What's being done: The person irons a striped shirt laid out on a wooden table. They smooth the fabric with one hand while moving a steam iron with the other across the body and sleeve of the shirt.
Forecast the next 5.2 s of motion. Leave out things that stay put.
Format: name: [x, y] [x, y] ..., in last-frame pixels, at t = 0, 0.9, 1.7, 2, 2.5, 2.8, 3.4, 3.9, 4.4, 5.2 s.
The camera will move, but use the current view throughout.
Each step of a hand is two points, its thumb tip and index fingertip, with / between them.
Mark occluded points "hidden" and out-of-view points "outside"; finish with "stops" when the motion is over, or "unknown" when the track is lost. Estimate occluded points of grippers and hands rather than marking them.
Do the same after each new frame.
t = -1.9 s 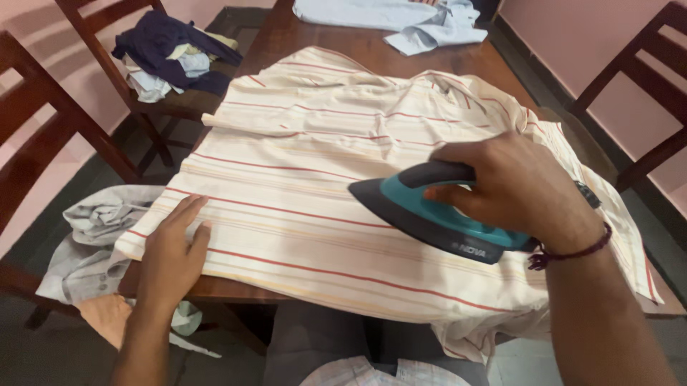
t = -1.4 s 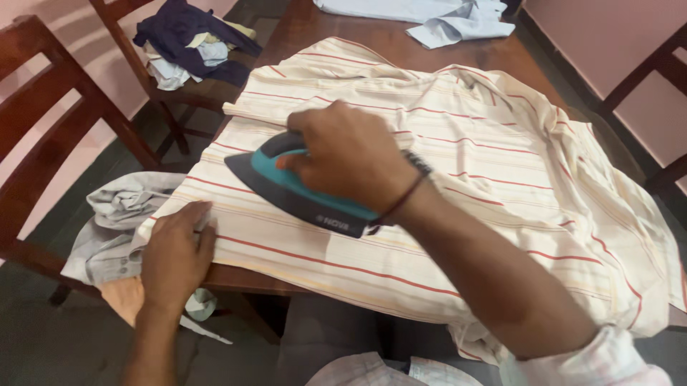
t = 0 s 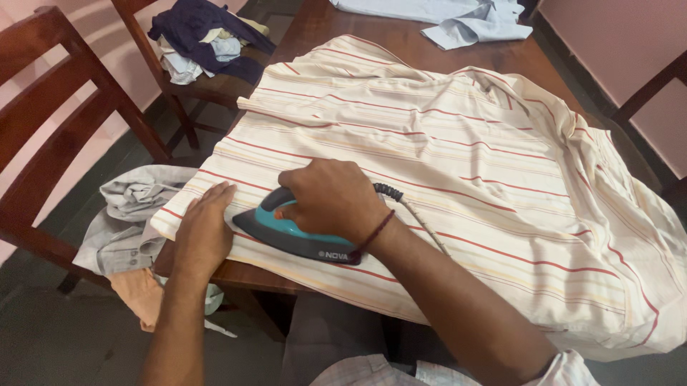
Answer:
teal and black steam iron: [297, 228] [387, 258] [481, 237] [482, 240] [353, 234] [312, 230] [369, 224] [432, 228] [491, 238] [296, 229]
left hand: [218, 220]/[232, 187] [215, 212]/[231, 184] [228, 206]/[227, 182] [229, 205]/[226, 182] [232, 205]/[228, 182] [234, 205]/[228, 182] [232, 206]/[228, 184] [229, 205]/[226, 182] [231, 209]/[225, 186] [200, 197]/[215, 177]
right hand: [278, 217]/[298, 201] [373, 246]/[386, 224] [473, 209]/[489, 199] [469, 216]/[486, 203] [334, 214]/[351, 196] [287, 210]/[310, 200] [351, 197]/[372, 188] [417, 202]/[435, 192] [482, 206]/[497, 194] [276, 213]/[291, 192]

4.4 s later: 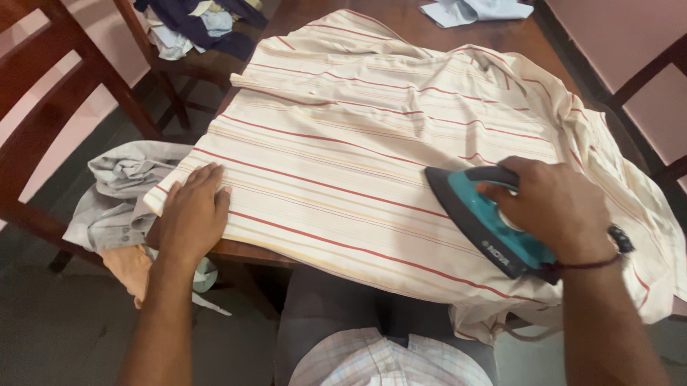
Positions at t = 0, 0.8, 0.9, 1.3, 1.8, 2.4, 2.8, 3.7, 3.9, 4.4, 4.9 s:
teal and black steam iron: [488, 220] [294, 209] [274, 209] [278, 218] [348, 238] [406, 244] [472, 245] [618, 196] [612, 181] [602, 138] [579, 142]
cream shirt with red stripes: [413, 152] [413, 152] [413, 152] [413, 152] [413, 152] [413, 152] [413, 152] [428, 163] [431, 153] [445, 136] [451, 152]
left hand: [227, 190]/[220, 167] [194, 177]/[210, 156] [196, 174]/[211, 156] [204, 173]/[216, 158] [220, 182]/[223, 163] [289, 187]/[296, 164] [298, 195]/[302, 171] [450, 221]/[449, 185] [449, 206]/[447, 173] [446, 178]/[445, 149] [339, 184]/[325, 153]
right hand: [481, 188]/[496, 176] [274, 192]/[289, 172] [250, 197]/[265, 176] [252, 203]/[271, 183] [329, 221]/[349, 205] [388, 230]/[401, 205] [489, 238]/[497, 214] [662, 213]/[659, 205] [655, 196]/[654, 187] [647, 139]/[635, 144] [616, 139]/[617, 140]

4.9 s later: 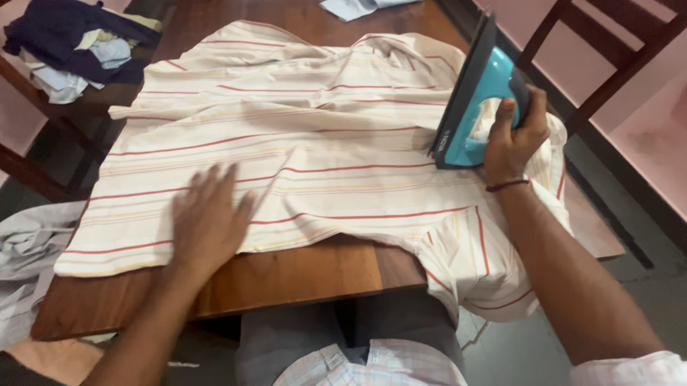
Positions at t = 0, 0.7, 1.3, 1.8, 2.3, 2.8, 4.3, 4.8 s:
teal and black steam iron: [479, 102] [471, 93] [246, 194] [270, 201] [314, 208] [370, 197] [406, 172] [400, 203]
cream shirt with red stripes: [327, 145] [309, 152] [285, 163] stops
left hand: [254, 196]/[234, 165] [196, 202]/[181, 172] [134, 206]/[131, 179] [159, 199]/[152, 169] stops
right hand: [508, 93]/[514, 92] [495, 78]/[499, 82] [225, 181]/[230, 158] [249, 188]/[260, 167] [291, 195]/[297, 169] [350, 176]/[364, 160] [387, 144]/[410, 132] [391, 189]/[388, 162]

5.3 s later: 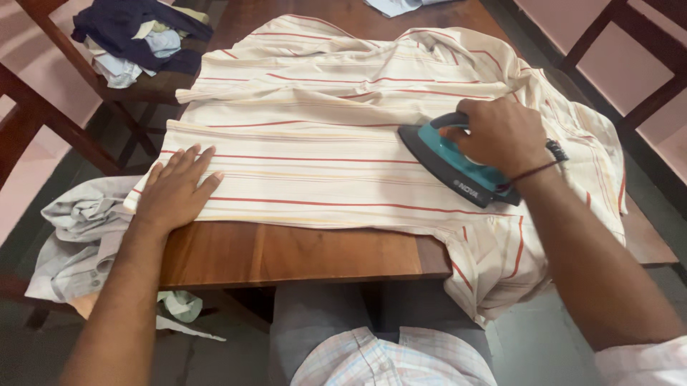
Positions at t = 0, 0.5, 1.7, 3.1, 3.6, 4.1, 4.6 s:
teal and black steam iron: [455, 160] [402, 158] [343, 172] [418, 214] [514, 169] [601, 161] [575, 116]
cream shirt with red stripes: [386, 127] [386, 127] [386, 127] [386, 127] [386, 127] [393, 144] [401, 130]
left hand: [218, 178]/[210, 149] [209, 173]/[206, 154] [210, 174]/[205, 153] [209, 175]/[204, 155] [296, 202]/[297, 175] [434, 228]/[435, 187] [424, 183]/[428, 150]
right hand: [442, 134]/[463, 124] [390, 142]/[399, 115] [323, 156]/[333, 134] [411, 202]/[411, 176] [537, 165]/[548, 153] [639, 181]/[627, 191] [629, 112]/[600, 119]

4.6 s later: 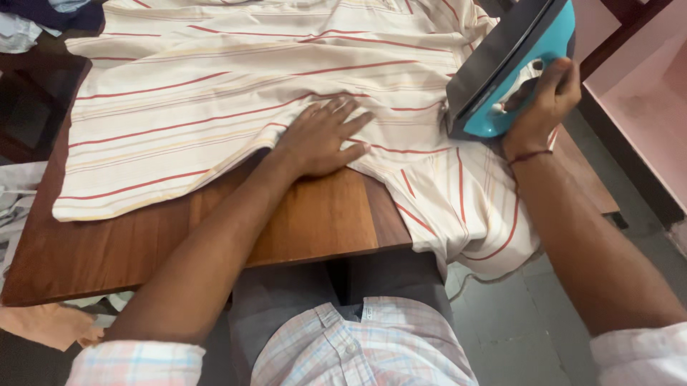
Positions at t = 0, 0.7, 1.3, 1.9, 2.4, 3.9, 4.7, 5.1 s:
teal and black steam iron: [513, 66] [645, 103] [644, 142] [639, 139] [641, 143] [581, 105] stops
cream shirt with red stripes: [317, 84] [330, 68] [343, 68] [343, 68] [340, 68] [335, 64] [314, 55] [310, 41]
left hand: [366, 148]/[369, 112] [354, 125]/[356, 91] [351, 124]/[354, 90] [352, 126]/[354, 91] [351, 123]/[354, 89] [346, 121]/[349, 87] [213, 147]/[208, 110] [161, 107]/[167, 78]
right hand: [564, 60]/[537, 70] outside/[683, 109] [659, 167]/[662, 170] [641, 173]/[653, 171] outside/[681, 164] [650, 134]/[685, 118] [395, 128]/[387, 101] [395, 107]/[379, 95]

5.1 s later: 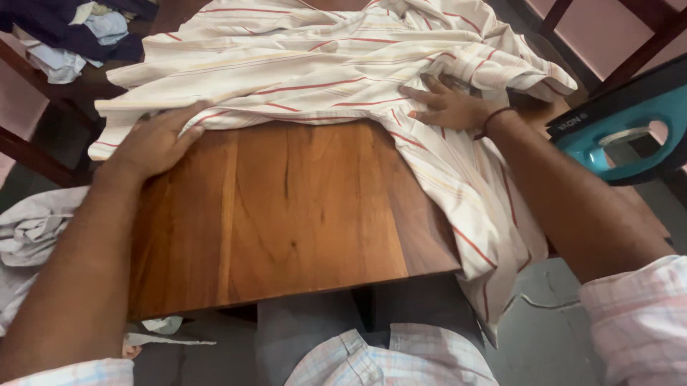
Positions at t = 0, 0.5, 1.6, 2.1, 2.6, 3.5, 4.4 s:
cream shirt with red stripes: [343, 66] [352, 66] [349, 75] [346, 76] [344, 75] [356, 87] [354, 101]
left hand: [199, 130]/[205, 103] [261, 160]/[261, 145] [417, 204]/[416, 192] [318, 103]/[331, 105] [321, 218]/[315, 176] [272, 226]/[293, 192] [249, 229]/[224, 180]
right hand: [424, 124]/[407, 112] [417, 119]/[407, 83] [416, 118]/[409, 81] [393, 97]/[409, 70] [395, 98]/[408, 64] [407, 179]/[403, 128] [421, 190]/[435, 125]

